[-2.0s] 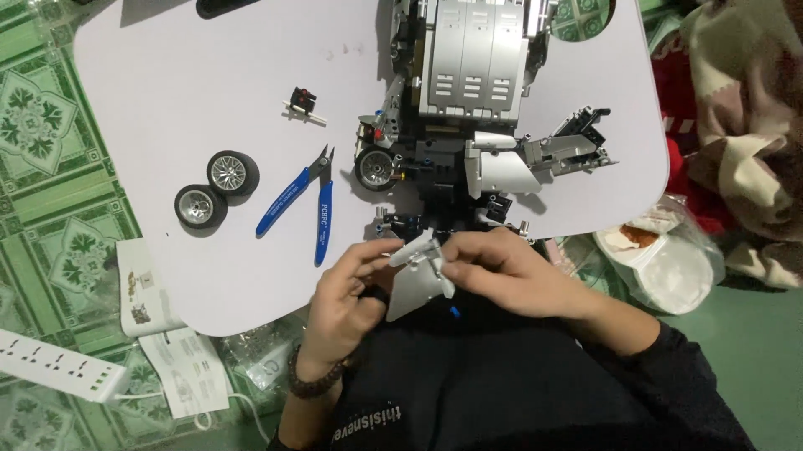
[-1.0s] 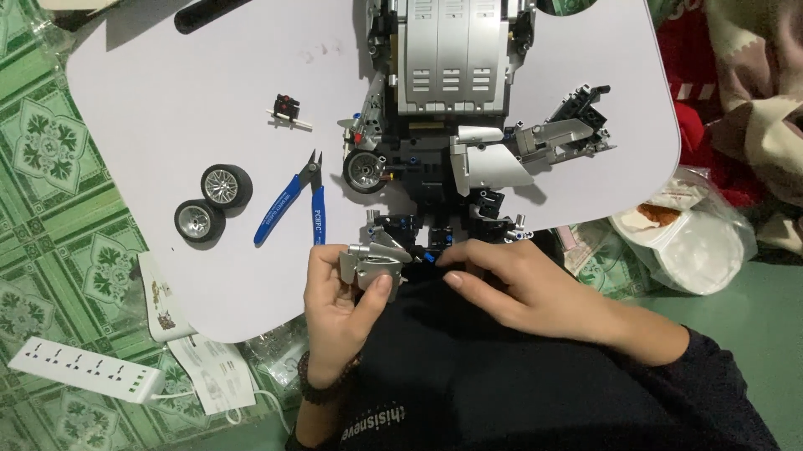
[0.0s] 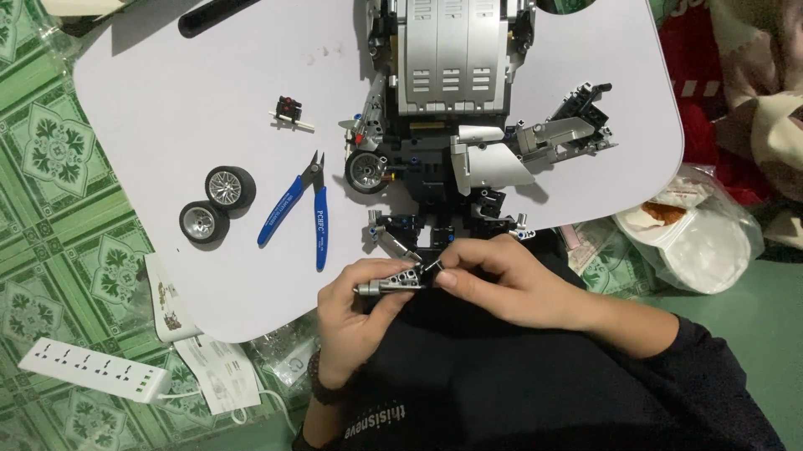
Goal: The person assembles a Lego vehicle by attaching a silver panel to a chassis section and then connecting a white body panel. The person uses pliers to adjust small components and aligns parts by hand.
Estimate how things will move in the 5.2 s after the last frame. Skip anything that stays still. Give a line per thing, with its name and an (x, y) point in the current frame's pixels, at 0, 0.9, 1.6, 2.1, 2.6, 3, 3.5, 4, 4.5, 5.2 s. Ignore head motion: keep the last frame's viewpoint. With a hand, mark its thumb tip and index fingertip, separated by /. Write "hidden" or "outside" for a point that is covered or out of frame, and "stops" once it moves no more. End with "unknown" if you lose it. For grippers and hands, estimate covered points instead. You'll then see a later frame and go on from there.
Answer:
silver Lego panel with black connector and blue pin: (391, 282) (398, 235) (394, 262) (400, 284) (403, 309) (407, 307) (408, 311) stops
left hand: (414, 295)/(398, 271) (408, 253)/(397, 252) (392, 273)/(394, 284) (407, 303)/(378, 265) (391, 325)/(403, 281) (415, 330)/(404, 286) (412, 315)/(408, 305) (410, 284)/(411, 289) (413, 289)/(413, 291) (416, 304)/(414, 302)
right hand: (445, 280)/(449, 292) (491, 284)/(480, 276) (472, 293)/(449, 252) (448, 285)/(435, 283) (444, 286)/(436, 298) (450, 286)/(442, 281) (442, 297)/(431, 286) (438, 290)/(433, 282) (437, 288)/(433, 286) (444, 289)/(433, 289)

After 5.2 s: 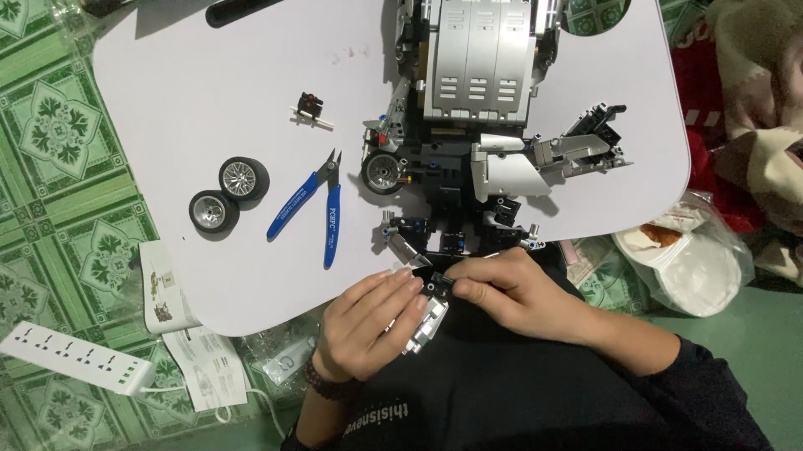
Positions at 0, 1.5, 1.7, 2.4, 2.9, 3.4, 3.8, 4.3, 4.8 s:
silver Lego panel with black connector and blue pin: (424, 313) (353, 281) (358, 273) (376, 259) (371, 259) (376, 258) (376, 259) (380, 286) (390, 309)
silver Lego panel with black connector: hidden (511, 166) (534, 165) (463, 221) (449, 231) (443, 238) (453, 235) (495, 252) (502, 232)
left hand: (426, 305)/(425, 301) (355, 294)/(333, 252) (359, 284)/(329, 244) (369, 276)/(357, 222) (375, 278)/(352, 220) (377, 276)/(361, 226) (381, 279)/(348, 226) (388, 302)/(350, 257) (401, 316)/(369, 304)
right hand: (456, 290)/(444, 290) (528, 186)/(548, 186) (562, 173)/(553, 176) (503, 231)/(483, 225) (489, 237)/(466, 227) (484, 242)/(459, 235) (496, 238)/(469, 230) (512, 235)/(495, 248) (526, 223)/(506, 242)

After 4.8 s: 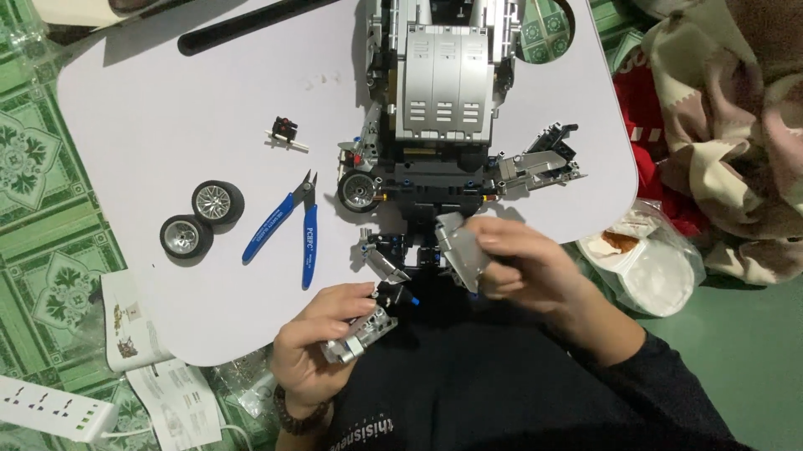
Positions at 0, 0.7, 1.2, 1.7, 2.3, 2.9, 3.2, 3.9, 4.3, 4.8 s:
silver Lego panel with black connector and blue pin: (361, 333) (383, 320) (276, 368) (278, 303) (254, 309) (300, 320) (320, 296) (372, 297) (395, 268) (404, 282)
silver Lego panel with black connector: (462, 251) (525, 179) (333, 203) (337, 232) (400, 332) (566, 194) (557, 204) (507, 201) (531, 189) (533, 180)
left hand: (373, 339)/(340, 330) (383, 317)/(369, 321) (287, 358)/(249, 373) (286, 298)/(267, 311) (265, 306)/(236, 322) (313, 316)/(277, 326) (324, 298)/(304, 304) (369, 307)/(369, 307) (394, 288)/(394, 297) (404, 301)/(411, 298)
right hand: (484, 241)/(467, 260) (551, 192)/(531, 195) (364, 206)/(349, 213) (371, 224)/(355, 229) (426, 307)/(430, 326) (586, 212)/(581, 187) (565, 238)/(580, 161) (506, 260)/(499, 214) (523, 248)/(519, 211) (531, 239)/(526, 202)

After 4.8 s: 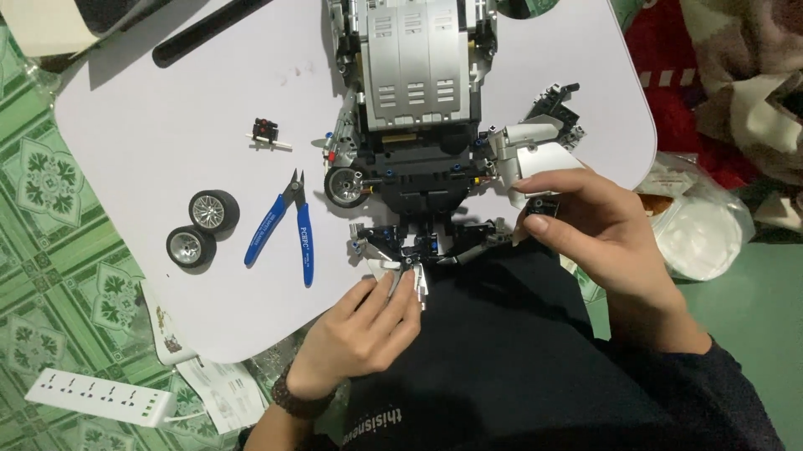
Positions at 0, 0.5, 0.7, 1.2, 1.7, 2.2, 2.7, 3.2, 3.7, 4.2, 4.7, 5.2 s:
silver Lego panel with black connector and blue pin: (403, 278) (401, 285) (400, 285) (402, 284) (389, 285) (316, 356) (335, 347) (344, 343) (336, 324) (334, 319) (338, 326) (344, 328)
silver Lego panel with black connector: (533, 163) (539, 161) (539, 162) (531, 168) (518, 192) (324, 282) (322, 287) (330, 276) (335, 267) (335, 266) (329, 290) (328, 296)
left hand: (404, 298)/(410, 295) (403, 300)/(407, 299) (402, 301)/(406, 302) (403, 299)/(404, 300) (391, 298)/(397, 299) (331, 336)/(313, 365) (342, 340)/(335, 360) (350, 332)/(339, 353) (339, 299)/(334, 309) (346, 305)/(339, 316) (356, 330)/(353, 339) (359, 345)/(358, 350)
right hand: (533, 229)/(526, 188) (533, 225)/(522, 188) (536, 226)/(523, 189) (534, 226)/(515, 191) (524, 241)/(507, 194) (347, 311)/(330, 306) (346, 327)/(336, 319) (356, 317)/(354, 313) (356, 311)/(348, 301) (358, 308)/(352, 303) (363, 326)/(366, 328) (371, 329)/(370, 334)

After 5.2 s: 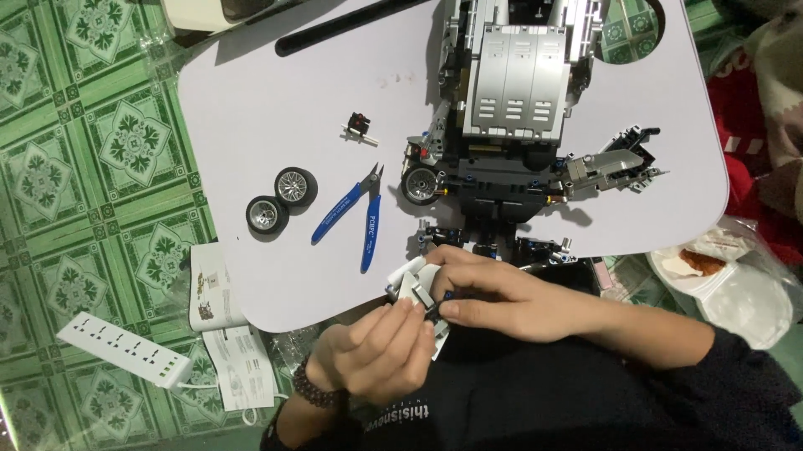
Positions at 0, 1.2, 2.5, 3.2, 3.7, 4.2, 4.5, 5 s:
silver Lego panel with black connector and blue pin: (423, 307) (424, 305) (393, 328) (444, 296) (443, 300) (444, 300) (408, 295) (417, 301)
silver Lego panel with black connector: (414, 274) (447, 265) (454, 242) (451, 238) (457, 252) (461, 250) (463, 247) (456, 256)
left hand: (434, 325)/(433, 330) (427, 316)/(420, 281) (392, 291)/(401, 294) (459, 290)/(442, 256) (456, 294)/(444, 268) (463, 290)/(442, 260) (382, 287)/(394, 244) (396, 290)/(404, 268)
right hand: (450, 312)/(446, 317) (471, 319)/(471, 303) (470, 263)/(448, 262) (466, 271)/(436, 258) (477, 288)/(455, 289) (474, 294)/(457, 289) (477, 287)/(458, 278) (470, 297)/(458, 288)

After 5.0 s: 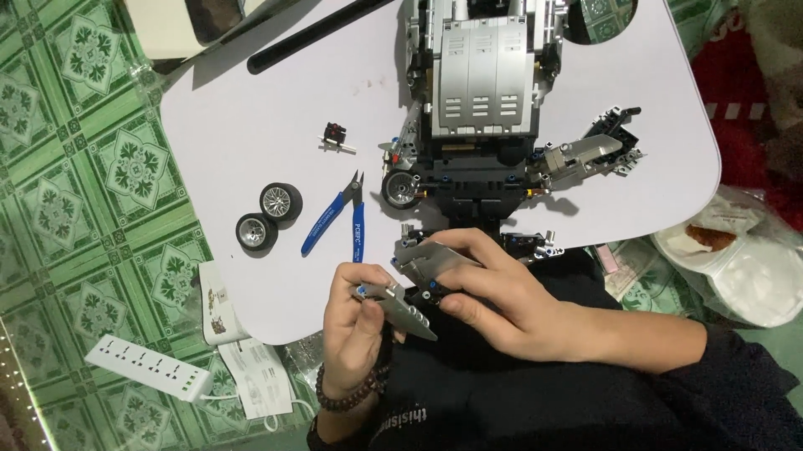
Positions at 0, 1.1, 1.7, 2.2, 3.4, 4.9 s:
silver Lego panel with black connector and blue pin: (397, 309) (409, 300) (412, 296) (402, 305) (411, 321) (404, 319)
silver Lego panel with black connector: (430, 263) (426, 252) (422, 253) (432, 259) (435, 273) (454, 280)
left hand: (373, 301)/(383, 277) (399, 301)/(397, 281) (418, 296)/(396, 275) (395, 292)/(392, 266) (414, 304)/(411, 284) (449, 347)/(411, 297)
right hand: (446, 305)/(434, 295) (445, 295)/(440, 279) (444, 286)/(438, 280) (447, 317)/(427, 281) (452, 306)/(426, 291) (454, 326)/(437, 294)

